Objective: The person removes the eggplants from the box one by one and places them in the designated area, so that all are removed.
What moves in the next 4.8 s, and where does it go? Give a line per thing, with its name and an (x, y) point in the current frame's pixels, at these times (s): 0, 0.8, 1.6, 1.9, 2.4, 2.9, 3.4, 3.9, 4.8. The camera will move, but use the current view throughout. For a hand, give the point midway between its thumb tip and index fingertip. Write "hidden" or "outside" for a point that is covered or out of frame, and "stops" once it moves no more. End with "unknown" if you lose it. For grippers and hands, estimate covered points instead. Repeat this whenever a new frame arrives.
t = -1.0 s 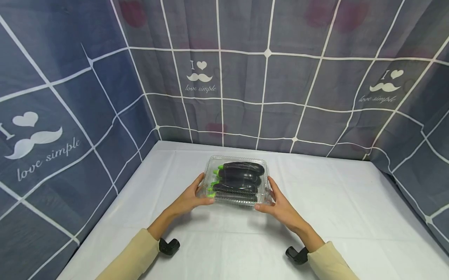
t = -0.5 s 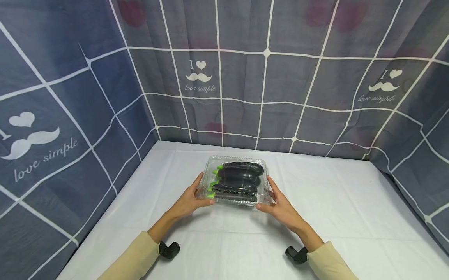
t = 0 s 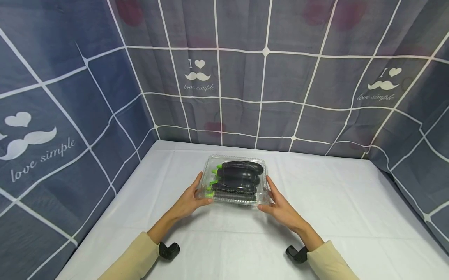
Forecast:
clear plastic clamshell box: (235, 180) (235, 180) (236, 176) (238, 165) stops
right hand: (261, 191) (263, 191) (267, 189) (267, 190) (265, 193) (265, 187) (260, 166) (252, 163) (249, 166)

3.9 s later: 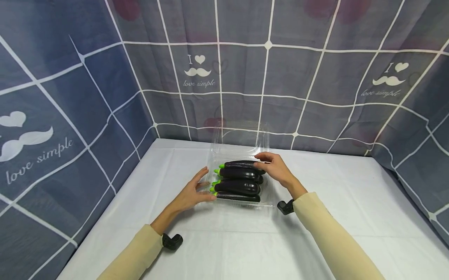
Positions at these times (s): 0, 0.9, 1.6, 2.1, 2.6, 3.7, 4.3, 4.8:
dark eggplant with green stem: (244, 164) (245, 164) (244, 164) (247, 162) (248, 165) (276, 172) (285, 181) (283, 185)
right hand: (253, 162) (251, 165) (251, 165) (252, 162) (253, 166) (275, 172) (283, 178) (281, 183)

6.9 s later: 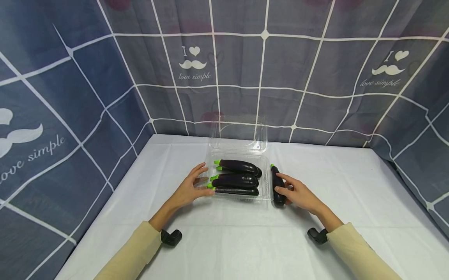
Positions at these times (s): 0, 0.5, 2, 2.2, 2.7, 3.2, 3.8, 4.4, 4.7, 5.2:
right hand: (275, 182) (278, 180) (245, 165) (241, 163) (236, 163) (234, 165) (236, 165) (238, 164) (241, 163) (243, 164)

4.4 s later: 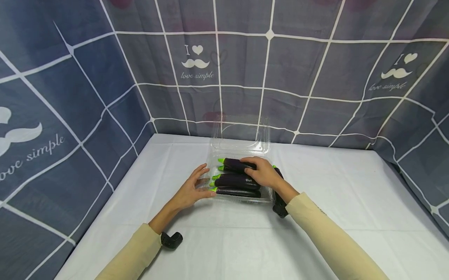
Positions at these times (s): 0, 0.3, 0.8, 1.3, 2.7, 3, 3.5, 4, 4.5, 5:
dark eggplant with green stem: (241, 165) (243, 163) (246, 163) (250, 162) (261, 165) (263, 166) (271, 168) (282, 175) (291, 182) (294, 187)
right hand: (241, 166) (243, 164) (246, 165) (247, 163) (257, 163) (260, 165) (268, 166) (279, 172) (287, 178) (292, 183)

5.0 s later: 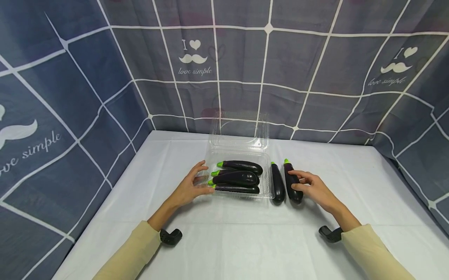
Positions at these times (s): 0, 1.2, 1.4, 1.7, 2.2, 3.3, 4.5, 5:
right hand: (290, 179) (288, 182) (289, 182) (290, 182) (292, 181) (268, 174) (232, 173) (231, 176)

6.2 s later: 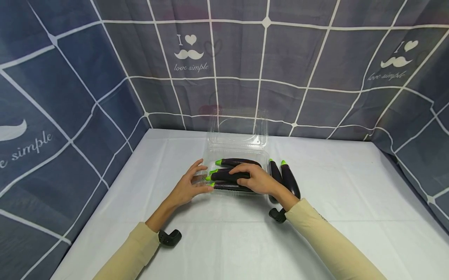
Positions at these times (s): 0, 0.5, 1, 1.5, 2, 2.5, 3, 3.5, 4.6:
dark eggplant with green stem: (233, 176) (233, 172) (236, 166) (240, 163) (246, 168) (248, 168) (250, 169) (262, 169) (306, 179)
right hand: (231, 179) (233, 177) (235, 173) (239, 169) (241, 167) (244, 169) (245, 170) (257, 172) (302, 176)

